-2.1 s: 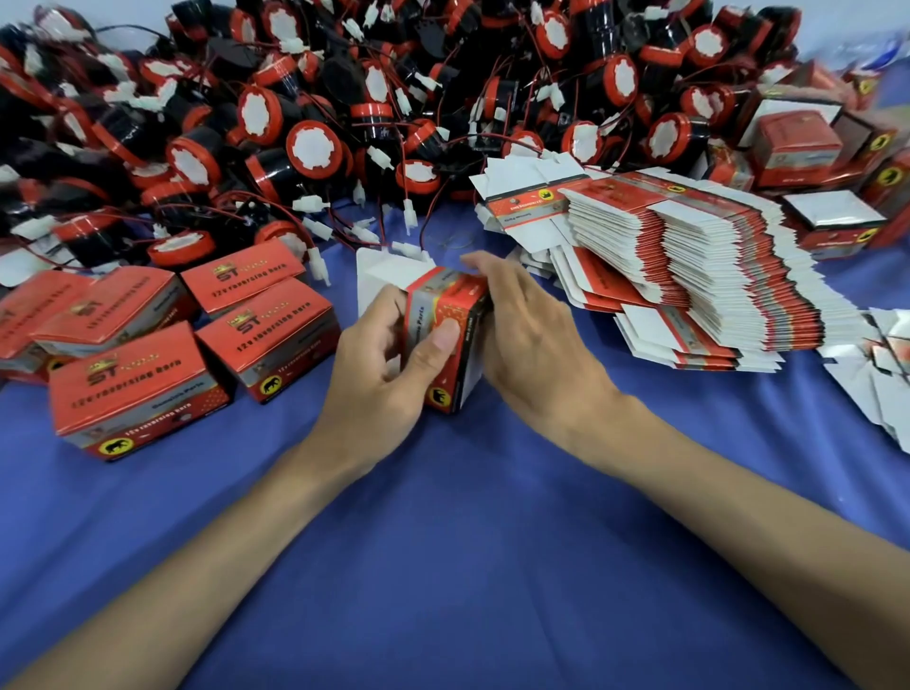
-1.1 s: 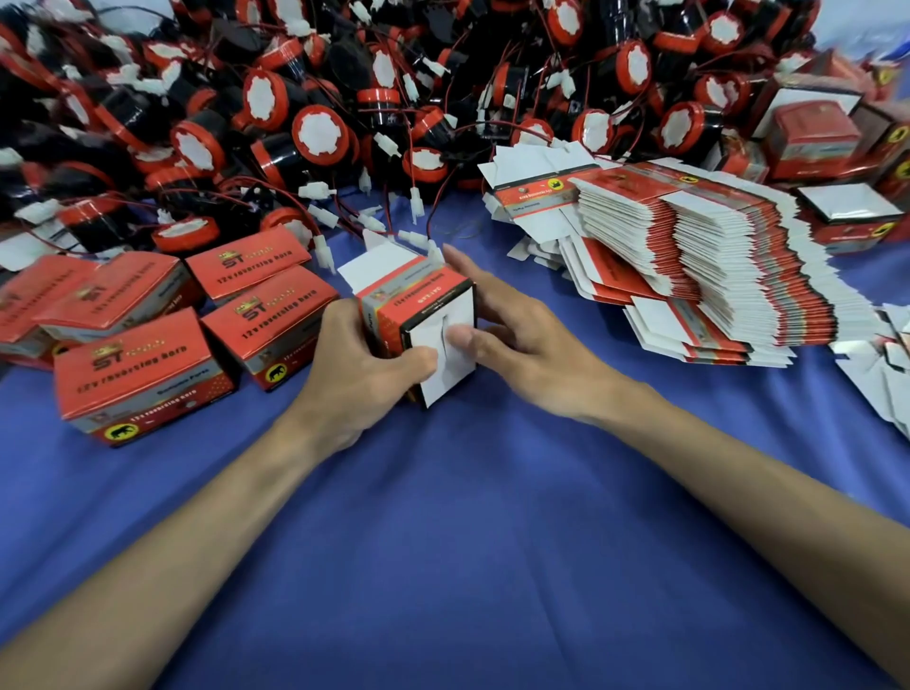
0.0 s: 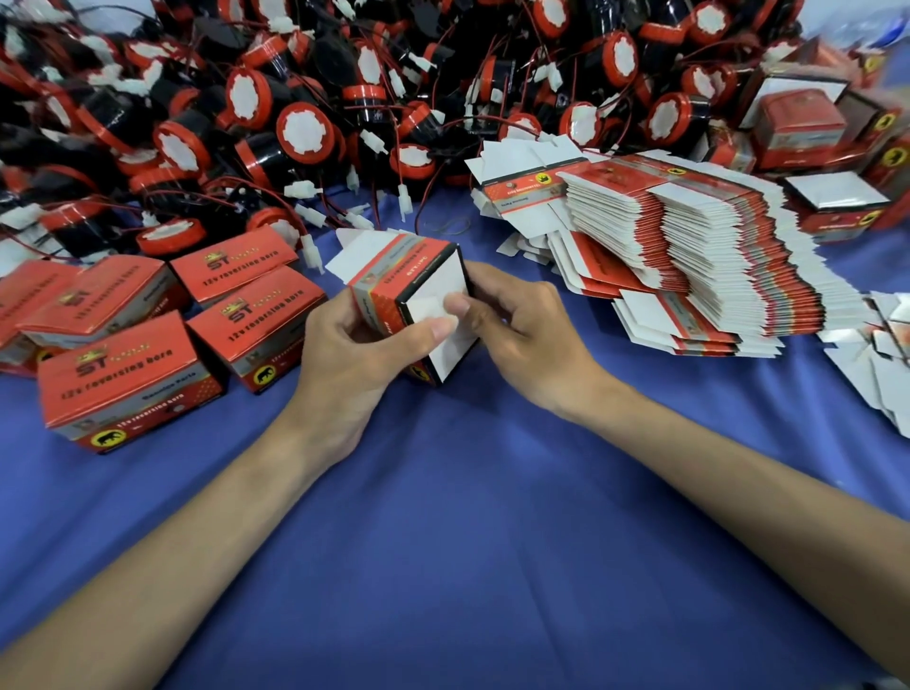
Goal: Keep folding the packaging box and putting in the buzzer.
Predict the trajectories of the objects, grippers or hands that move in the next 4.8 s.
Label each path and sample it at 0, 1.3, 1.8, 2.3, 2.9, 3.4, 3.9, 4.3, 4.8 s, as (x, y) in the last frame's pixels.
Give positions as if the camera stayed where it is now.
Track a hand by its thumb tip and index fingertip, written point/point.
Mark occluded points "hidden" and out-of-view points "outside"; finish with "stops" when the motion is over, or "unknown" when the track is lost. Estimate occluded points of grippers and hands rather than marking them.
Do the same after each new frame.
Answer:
red cardboard packaging box: (412, 303) (360, 260) (355, 260) (390, 260) (396, 264) (392, 248) stops
red and black buzzer: hidden hidden (412, 138) (523, 278) (476, 358) (439, 346) (425, 340) (434, 327) (437, 284)
left hand: (449, 320)/(444, 272) (407, 315)/(407, 295) (404, 322)/(411, 300) (402, 298)/(409, 284) (429, 342)/(444, 273) (456, 394)/(454, 286) (469, 350)/(405, 274) (462, 356)/(389, 222) (443, 328)/(384, 232)
right hand: (453, 295)/(443, 299) (369, 193)/(376, 174) (394, 175)/(396, 151) (529, 230)/(512, 259) (416, 358)/(457, 302) (406, 389)/(432, 271) (438, 335)/(433, 263) (395, 370)/(429, 268) (443, 313)/(468, 210)

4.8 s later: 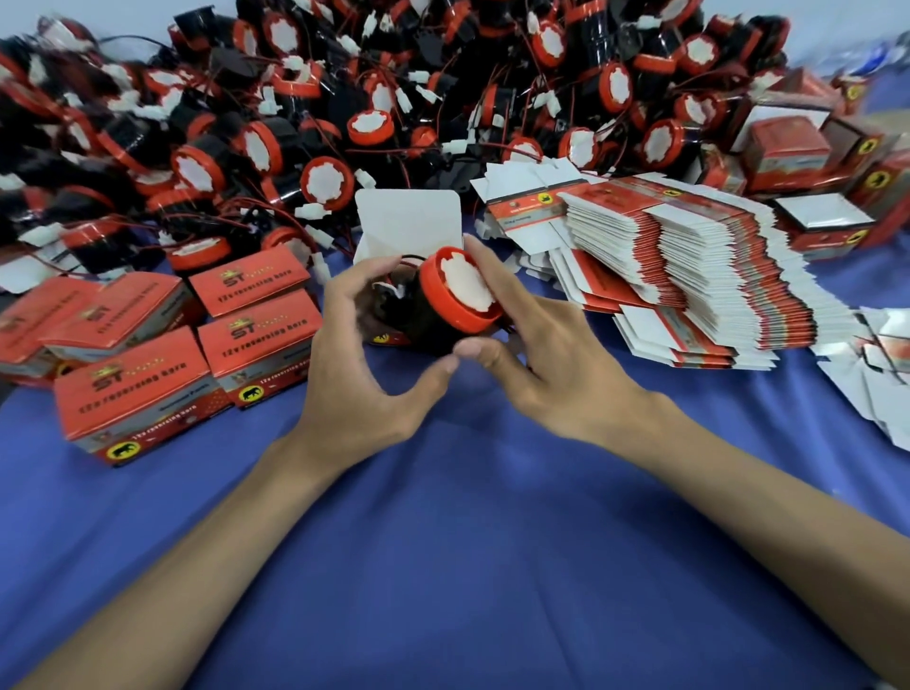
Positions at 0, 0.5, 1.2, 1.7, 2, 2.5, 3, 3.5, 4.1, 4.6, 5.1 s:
red cardboard packaging box: (405, 263) (405, 263) (405, 263) (405, 263) (405, 263) (405, 263) (405, 263) (426, 289) (418, 314) stops
red and black buzzer: (446, 299) (427, 308) (404, 305) (412, 316) (413, 318) (443, 306) (442, 267) (478, 267) (445, 279) (429, 289) (427, 300)
left hand: (452, 341)/(397, 250) (449, 333)/(385, 257) (448, 331)/(388, 271) (451, 351)/(408, 279) (452, 357)/(409, 278) (462, 362)/(391, 241) (420, 328)/(387, 270) (433, 296)/(392, 206) (389, 322)/(384, 284) stops
right hand: (452, 327)/(475, 229) (412, 336)/(430, 287) (450, 357)/(448, 304) (462, 333)/(445, 265) (442, 363)/(444, 258) (430, 349)/(449, 252) (436, 292)/(445, 213) (483, 268)/(453, 255) (446, 302)/(440, 227) (448, 298)/(439, 272) (461, 280)/(430, 248)

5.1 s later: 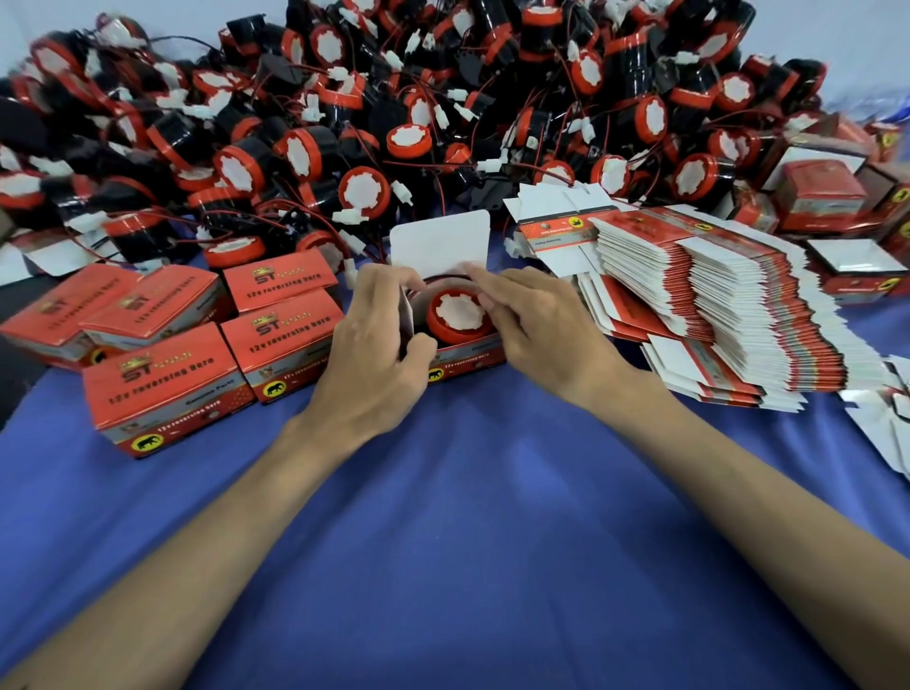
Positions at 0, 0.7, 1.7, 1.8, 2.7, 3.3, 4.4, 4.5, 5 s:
left hand: (424, 329)/(422, 292) (432, 331)/(435, 321) (432, 328)/(429, 311) (432, 328)/(429, 311) (431, 330)/(438, 302) (438, 324)/(432, 292) (459, 328)/(466, 301) (481, 336)/(473, 303) (460, 340)/(468, 300)
right hand: (491, 298)/(463, 264) (514, 298)/(473, 275) (481, 321)/(467, 305) (492, 315)/(473, 304) (513, 303)/(498, 282) (497, 323)/(501, 337) (498, 285)/(469, 272) (486, 297)/(466, 283) (480, 331)/(473, 296)

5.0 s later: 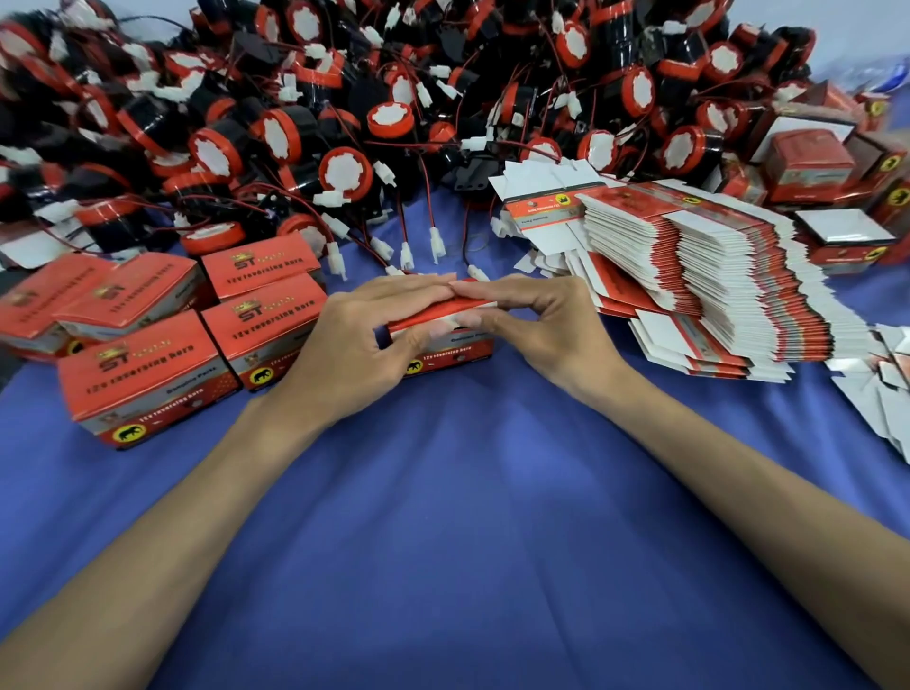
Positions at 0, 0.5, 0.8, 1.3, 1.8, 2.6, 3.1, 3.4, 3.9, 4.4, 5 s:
red cardboard packaging box: (442, 329) (447, 325) (455, 327) (451, 321) (452, 322) (455, 325) (461, 319) (406, 299) (312, 281) (305, 295) (305, 295)
red cardboard packaging box: hidden hidden hidden hidden hidden hidden hidden hidden (620, 220) (390, 263) (431, 284)
left hand: (446, 320)/(453, 280) (443, 316)/(451, 276) (448, 330)/(453, 283) (428, 311)/(446, 275) (442, 326)/(450, 279) (442, 325)/(449, 290) (455, 327)/(462, 293) (412, 301)/(427, 283) (331, 294)/(359, 279) (427, 292)/(448, 285) (386, 257)/(396, 244)
right hand: (466, 311)/(458, 276) (471, 300)/(478, 291) (477, 320)/(476, 295) (481, 306)/(465, 276) (476, 319)/(468, 289) (475, 304)/(487, 312) (472, 305)/(490, 313) (635, 230)/(685, 179) (644, 241)/(641, 241) (450, 327)/(436, 320) (514, 247)/(473, 267)

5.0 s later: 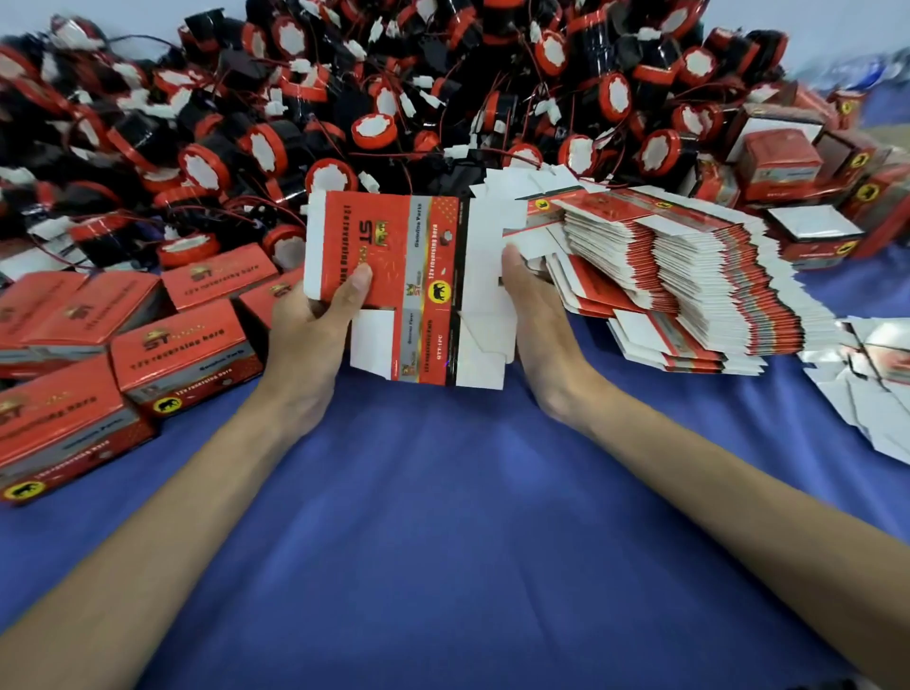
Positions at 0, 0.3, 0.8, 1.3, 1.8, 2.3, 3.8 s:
red cardboard packaging box: (412, 289) (427, 286) (409, 290) (414, 284) (407, 287) (429, 285) (423, 325)
left hand: (367, 264)/(378, 252) (366, 274)/(402, 275) (343, 263)/(383, 259) (344, 262)/(381, 256) (328, 255)/(375, 256) (446, 319)/(319, 218) (473, 367)/(407, 247)
right hand: (491, 252)/(452, 272) (509, 245)/(462, 252) (484, 272)/(451, 269) (500, 269)/(472, 272) (482, 276)/(462, 270) (511, 260)/(496, 253) (489, 288)/(465, 272)

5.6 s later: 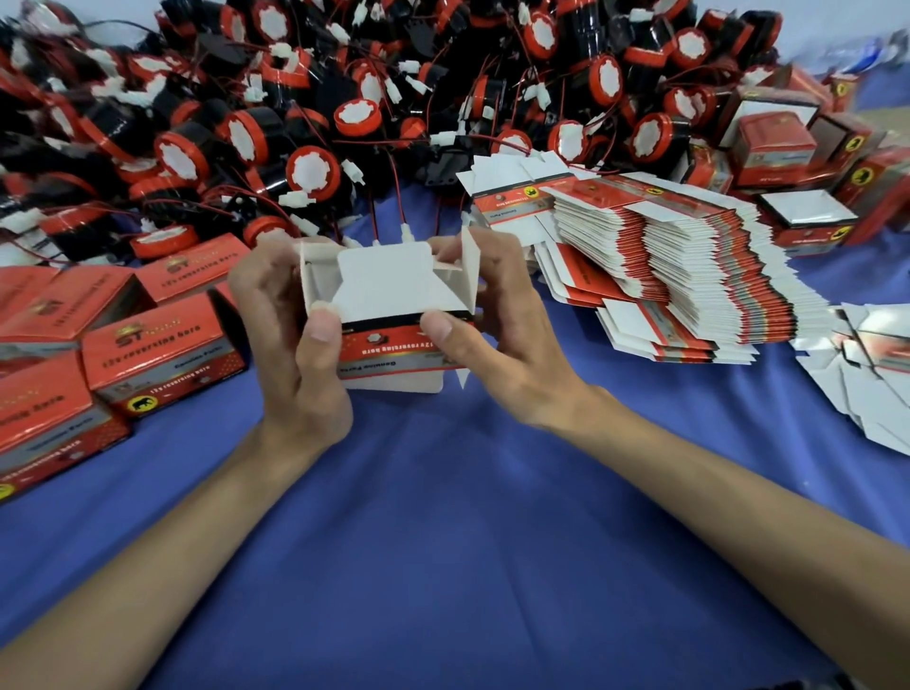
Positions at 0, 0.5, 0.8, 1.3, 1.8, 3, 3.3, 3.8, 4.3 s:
red cardboard packaging box: (390, 313) (393, 322) (389, 328) (406, 330) (401, 331) (414, 329) stops
right hand: (427, 302)/(440, 248) (415, 320)/(442, 273) (430, 326)/(453, 282) (436, 299)/(432, 303) (445, 293)/(423, 305) (432, 293)/(409, 316) (437, 296)/(413, 256) (442, 337)/(420, 255) (425, 332)/(415, 268)

